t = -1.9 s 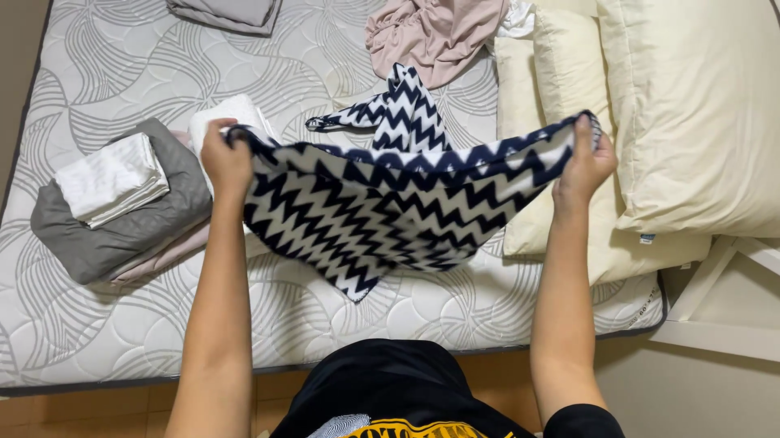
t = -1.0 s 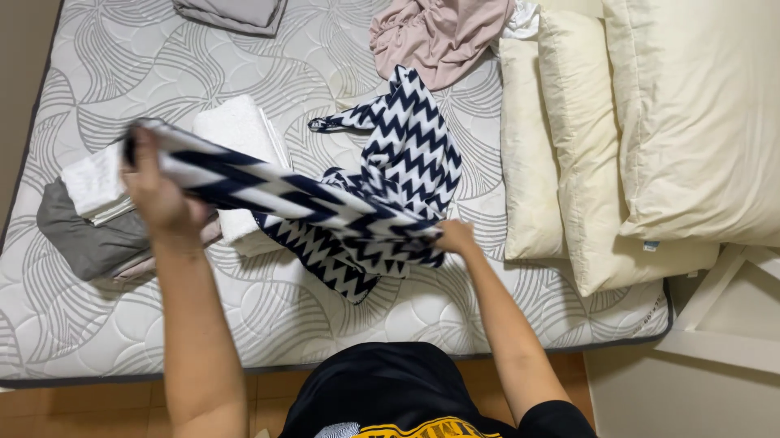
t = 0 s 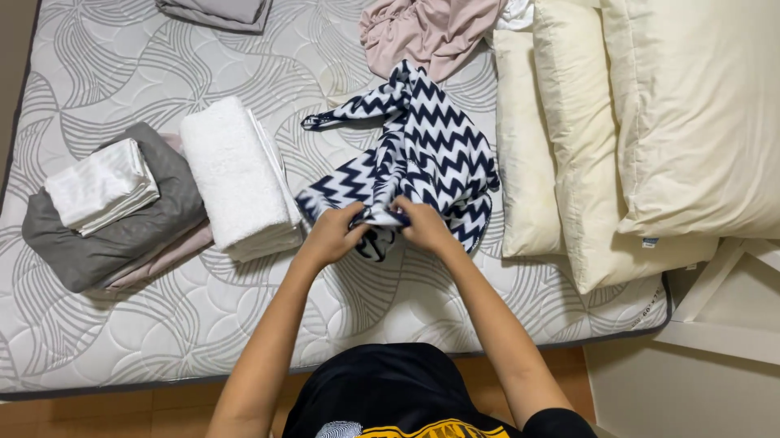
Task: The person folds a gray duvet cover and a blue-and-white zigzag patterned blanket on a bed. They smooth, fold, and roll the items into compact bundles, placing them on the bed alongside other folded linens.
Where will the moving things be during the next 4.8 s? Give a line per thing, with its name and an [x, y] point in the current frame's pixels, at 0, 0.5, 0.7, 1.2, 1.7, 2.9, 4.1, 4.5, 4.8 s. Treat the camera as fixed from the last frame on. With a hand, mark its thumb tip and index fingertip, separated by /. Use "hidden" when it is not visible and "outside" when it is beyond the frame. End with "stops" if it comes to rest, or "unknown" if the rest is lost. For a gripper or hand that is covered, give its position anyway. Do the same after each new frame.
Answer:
blue-and-white zigzag blanket: [412, 164] [388, 178] [398, 131] [377, 184] [384, 195] [385, 205] [374, 217] [383, 213] [344, 225]
left hand: [367, 227]/[365, 213] [307, 221]/[310, 221] [260, 165]/[257, 172] [354, 275]/[345, 219] [320, 279]/[324, 259] [374, 305]/[380, 284] [340, 293]/[349, 280] [332, 241]/[333, 232] [147, 242]/[146, 239]
right hand: [400, 227]/[392, 207] [443, 148]/[442, 149] [556, 32]/[576, 12] [387, 260]/[386, 253] [430, 239]/[433, 236] [393, 296]/[393, 286] [365, 288]/[378, 283] [340, 291]/[360, 252] [359, 303]/[361, 289]

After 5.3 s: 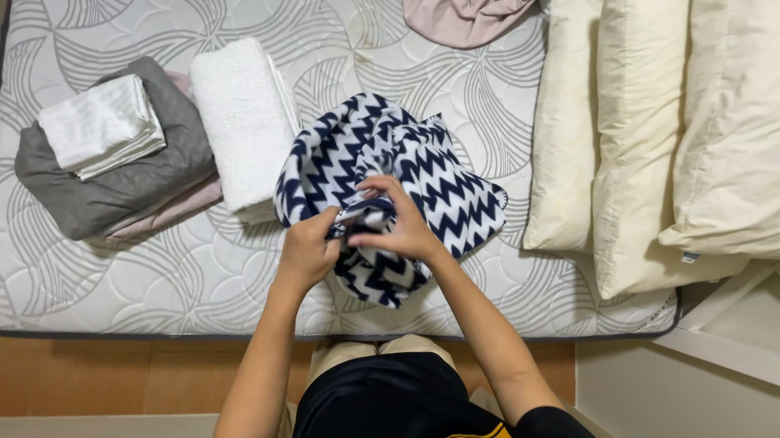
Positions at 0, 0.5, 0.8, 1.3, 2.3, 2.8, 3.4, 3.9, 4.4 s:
blue-and-white zigzag blanket: [384, 176] [340, 197] [385, 176] [384, 189] [375, 177] [388, 178] stops
left hand: [334, 235]/[340, 213] [99, 211]/[102, 207] [217, 201]/[207, 188] [380, 253]/[382, 241] [297, 231]/[302, 216] [311, 200]/[314, 193] [370, 214]/[353, 214] [376, 209]/[378, 198] [377, 214]/[376, 199]
right hand: [352, 239]/[360, 187] [460, 237]/[451, 221] [534, 188]/[531, 161] [393, 262]/[406, 249] [510, 220]/[505, 204] [548, 182]/[541, 170] [438, 232]/[445, 229] [467, 184]/[476, 182] [398, 213]/[395, 200]

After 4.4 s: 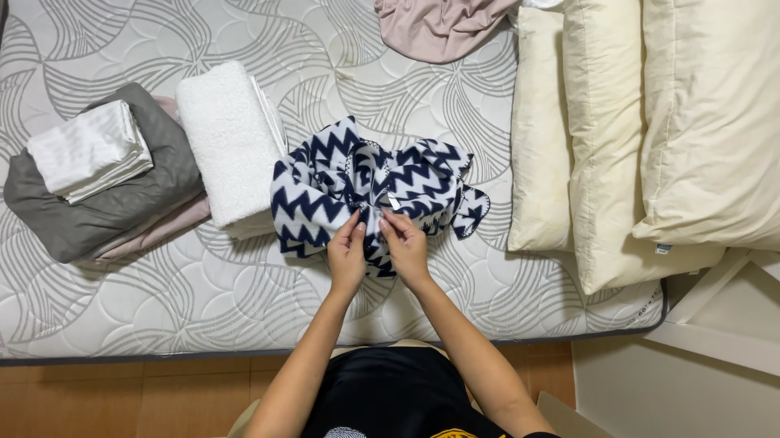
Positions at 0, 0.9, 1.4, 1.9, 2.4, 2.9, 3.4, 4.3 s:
blue-and-white zigzag blanket: [369, 192] [369, 204] [371, 212] [363, 212] [400, 168] [375, 221] [369, 223] [354, 216]
left hand: [362, 225]/[361, 211] [373, 278]/[375, 290] [300, 252]/[306, 266] [317, 265]/[318, 278] [241, 266]/[226, 258] [244, 255]/[241, 257] [144, 226]/[151, 227] [152, 223]/[154, 224]
right hand: [382, 222]/[379, 210] [388, 210]/[390, 201] [470, 181]/[497, 189] [394, 203]/[382, 173] [653, 69]/[661, 54] [501, 235]/[499, 228] [517, 212]/[528, 205] [445, 227]/[446, 198]

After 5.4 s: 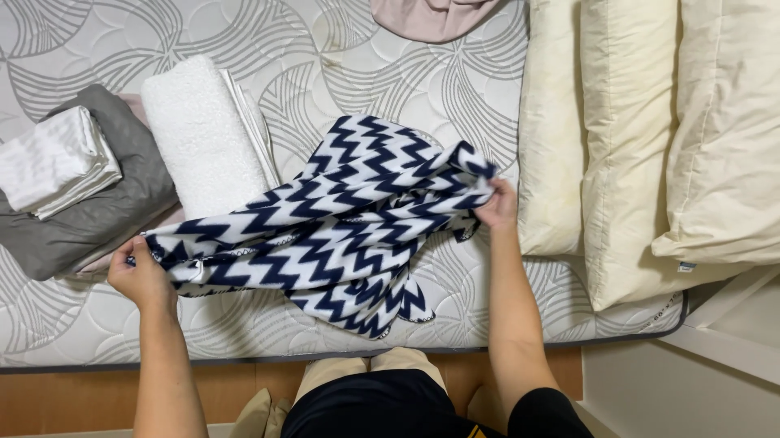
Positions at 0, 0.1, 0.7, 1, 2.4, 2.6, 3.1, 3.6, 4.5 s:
blue-and-white zigzag blanket: [353, 221] [354, 222] [372, 225] [363, 230] [367, 156] [357, 112] [339, 122] [360, 162] [367, 171]
left hand: [138, 236]/[142, 238] [133, 240]/[136, 243] [241, 289]/[215, 260] [247, 293]/[243, 285] [301, 265]/[299, 264] [228, 135]/[221, 120] [116, 205]/[88, 179] [283, 235]/[275, 212] [326, 233]/[310, 212]
right hand: [491, 180]/[483, 170] [505, 164]/[490, 160] [528, 233]/[522, 230] [459, 246]/[442, 251] [445, 254]/[435, 251] [534, 107]/[524, 82] [567, 222]/[565, 222] [424, 212]/[436, 191] [329, 235]/[330, 220]

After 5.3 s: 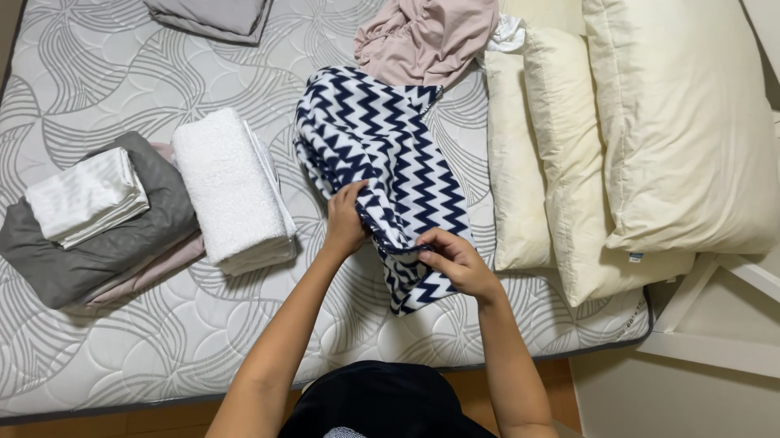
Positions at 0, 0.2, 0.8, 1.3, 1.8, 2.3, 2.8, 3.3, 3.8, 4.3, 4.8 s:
blue-and-white zigzag blanket: [384, 183] [391, 185] [395, 187] [397, 190] [401, 193] [377, 180] [376, 214] [399, 214] [360, 208] [351, 205] [377, 210]
left hand: [371, 217]/[367, 185] [356, 205]/[352, 186] [367, 212]/[361, 211] [370, 223]/[362, 218] [364, 245]/[362, 236] [251, 129]/[241, 134] [312, 178]/[310, 169] [345, 225]/[342, 218] [370, 218]/[364, 216] [379, 227]/[383, 211] [341, 212]/[343, 193]
right hand: [423, 257]/[419, 250] [465, 250]/[461, 241] [500, 230]/[495, 222] [525, 223]/[523, 213] [514, 206]/[514, 198] [537, 164]/[538, 150] [548, 151]/[548, 146] [557, 179]/[562, 175] [376, 232]/[387, 193] [402, 211]/[398, 207] [487, 188]/[480, 186]

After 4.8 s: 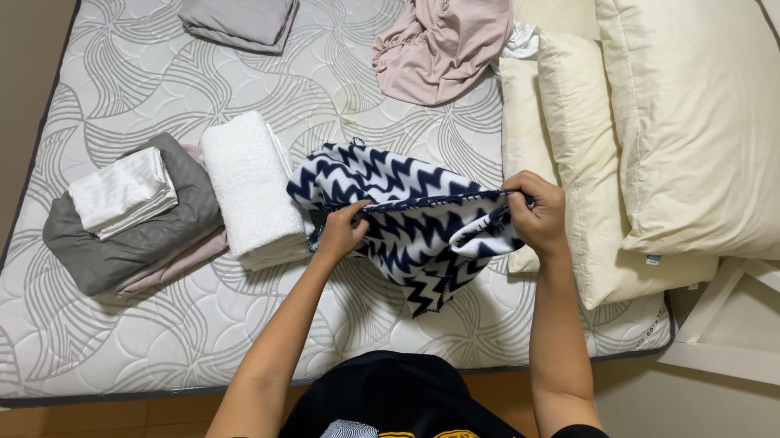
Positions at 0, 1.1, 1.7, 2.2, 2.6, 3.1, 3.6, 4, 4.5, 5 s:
blue-and-white zigzag blanket: [402, 217] [409, 217] [410, 213] [409, 215] [409, 216] [420, 221] [414, 196] [352, 226] [350, 219] [365, 217]
left hand: [365, 219]/[367, 201] [391, 233]/[390, 203] [425, 213]/[430, 196] [372, 194]/[371, 186] [367, 209]/[361, 201] [346, 210]/[336, 215] [278, 122]/[255, 108] [373, 241]/[371, 233] [390, 242]/[389, 233] [387, 238]/[382, 218]
right hand: [514, 193]/[506, 191] [507, 185]/[501, 185] [507, 192]/[501, 192] [515, 188]/[509, 187] [530, 189]/[519, 189] [572, 189]/[562, 188] [603, 188]/[595, 184] [465, 218]/[474, 194] [417, 236]/[410, 225] [445, 227]/[436, 213]

